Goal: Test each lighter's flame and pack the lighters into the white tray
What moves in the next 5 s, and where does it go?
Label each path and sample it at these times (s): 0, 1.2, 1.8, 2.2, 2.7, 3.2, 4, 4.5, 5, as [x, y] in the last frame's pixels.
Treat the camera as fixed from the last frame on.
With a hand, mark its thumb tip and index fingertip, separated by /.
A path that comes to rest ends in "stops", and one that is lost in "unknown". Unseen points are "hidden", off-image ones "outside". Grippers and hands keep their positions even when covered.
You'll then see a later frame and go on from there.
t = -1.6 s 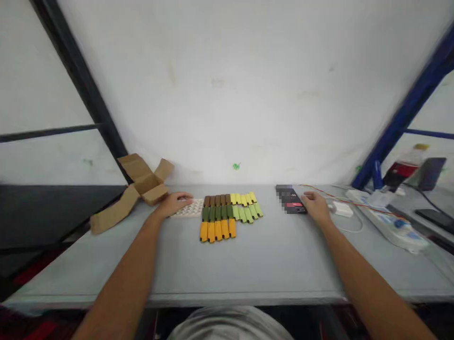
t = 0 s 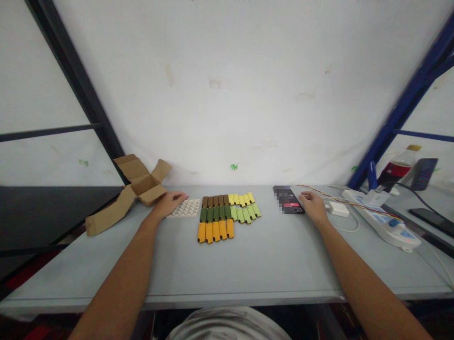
orange lighter: [230, 228] [230, 228] [236, 237] [254, 203] [264, 206] [266, 203] [270, 200] [267, 202] [264, 204]
right hand: [301, 196]/[301, 194] [297, 193]/[295, 189] [238, 237]/[234, 237] [251, 204]/[250, 206] [262, 197]/[261, 202] [264, 194]/[267, 195] [271, 191]/[271, 197] [267, 196]/[267, 196] [264, 197]/[266, 197]

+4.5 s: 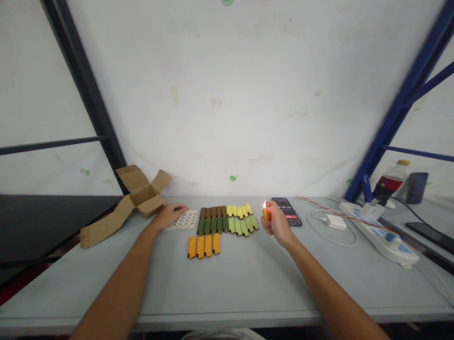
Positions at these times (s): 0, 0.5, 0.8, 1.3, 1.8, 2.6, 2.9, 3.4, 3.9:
orange lighter: [266, 214] [263, 217] [250, 216] [210, 199] [194, 206] [196, 208] stops
orange lighter: [216, 244] [216, 244] [216, 244] [216, 244] [216, 244] [215, 242] [220, 256] [245, 217] [262, 216]
left hand: [191, 209]/[189, 211] [189, 208]/[189, 211] [222, 209]/[225, 208] [215, 202]/[212, 201] [197, 208]/[196, 202] [199, 211]/[197, 208] [198, 211]/[198, 207] [195, 202]/[195, 202] [197, 202]/[197, 205]
right hand: [266, 209]/[266, 208] [262, 209]/[264, 209] [248, 221]/[257, 214] [245, 220]/[255, 209] [252, 216]/[261, 204] [223, 255]/[209, 253] [224, 255]/[218, 255] [244, 222]/[241, 223] [262, 212]/[261, 210]

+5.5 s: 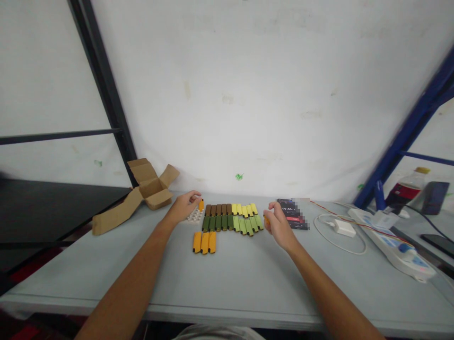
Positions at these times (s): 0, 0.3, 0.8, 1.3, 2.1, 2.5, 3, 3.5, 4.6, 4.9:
orange lighter: [268, 218] [269, 219] [270, 218] [253, 219] [254, 212] [252, 212] [234, 215] [202, 207] stops
orange lighter: [212, 242] [212, 242] [212, 242] [212, 242] [212, 242] [212, 242] [212, 242] [212, 242] [210, 241] [217, 253]
left hand: [201, 199]/[202, 197] [200, 197]/[200, 196] [198, 194]/[198, 190] [222, 197]/[222, 196] [203, 208]/[201, 210] [202, 198]/[197, 186] [236, 217]/[234, 214] [200, 205]/[200, 203] [200, 197]/[198, 197] [200, 193]/[196, 197]
right hand: [265, 211]/[268, 210] [269, 213]/[269, 209] [270, 210]/[272, 209] [252, 218]/[257, 212] [254, 214]/[259, 207] [252, 215]/[251, 209] [235, 219]/[236, 217] [260, 209]/[260, 209] [225, 256]/[209, 247] [218, 257]/[216, 253]

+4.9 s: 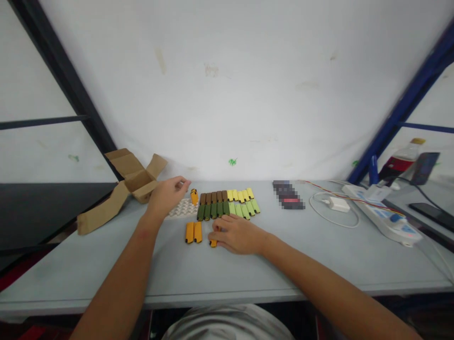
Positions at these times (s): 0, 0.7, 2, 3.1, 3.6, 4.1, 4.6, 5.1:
orange lighter: [214, 241] [275, 190] [270, 193] [267, 197] [267, 199] [263, 203] [264, 199] [246, 204]
left hand: [191, 183]/[188, 187] [193, 183]/[191, 189] [196, 186]/[194, 192] [197, 187]/[195, 195] [198, 187]/[194, 194] [198, 187]/[195, 195] [197, 186]/[194, 195] [226, 202]/[227, 199]
right hand: [215, 244]/[213, 240] [274, 180]/[272, 192] [271, 184]/[270, 186] [267, 187]/[268, 188] [266, 192]/[266, 190] [262, 195]/[265, 189] [264, 188]/[266, 192] [245, 210]/[249, 200]

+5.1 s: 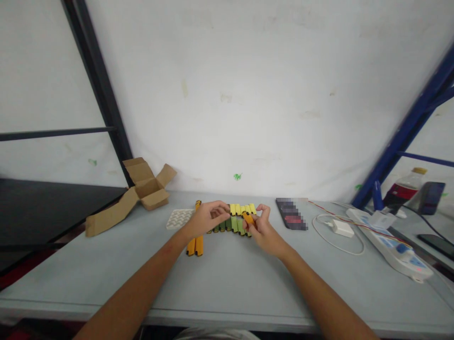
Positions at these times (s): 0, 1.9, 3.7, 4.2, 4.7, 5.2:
orange lighter: [249, 220] [198, 213] stops
orange lighter: [199, 246] [203, 241] [253, 212] [255, 216] stops
right hand: [247, 225]/[252, 216] [215, 261]/[205, 255] [246, 211]/[244, 214] [256, 206]/[259, 219] unknown

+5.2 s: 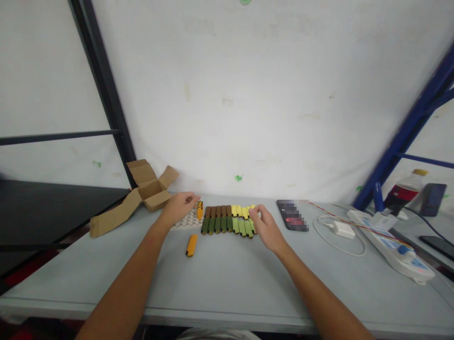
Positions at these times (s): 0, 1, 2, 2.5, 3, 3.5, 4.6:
orange lighter: [254, 217] [254, 220] [220, 214] [199, 215] stops
orange lighter: [192, 246] [192, 246] [192, 246] [192, 246] [191, 244] [198, 258] [245, 218]
left hand: [201, 197]/[193, 208] [201, 197]/[193, 208] [222, 214]/[219, 214] [202, 214]/[199, 211] [201, 214]/[198, 213] [200, 214]/[197, 214] [200, 199]/[198, 202]
right hand: [252, 210]/[255, 217] [258, 214]/[257, 216] [238, 223]/[244, 208] [232, 234]/[233, 219] [201, 261]/[184, 253] [196, 263]/[197, 257] [244, 209]/[245, 207]

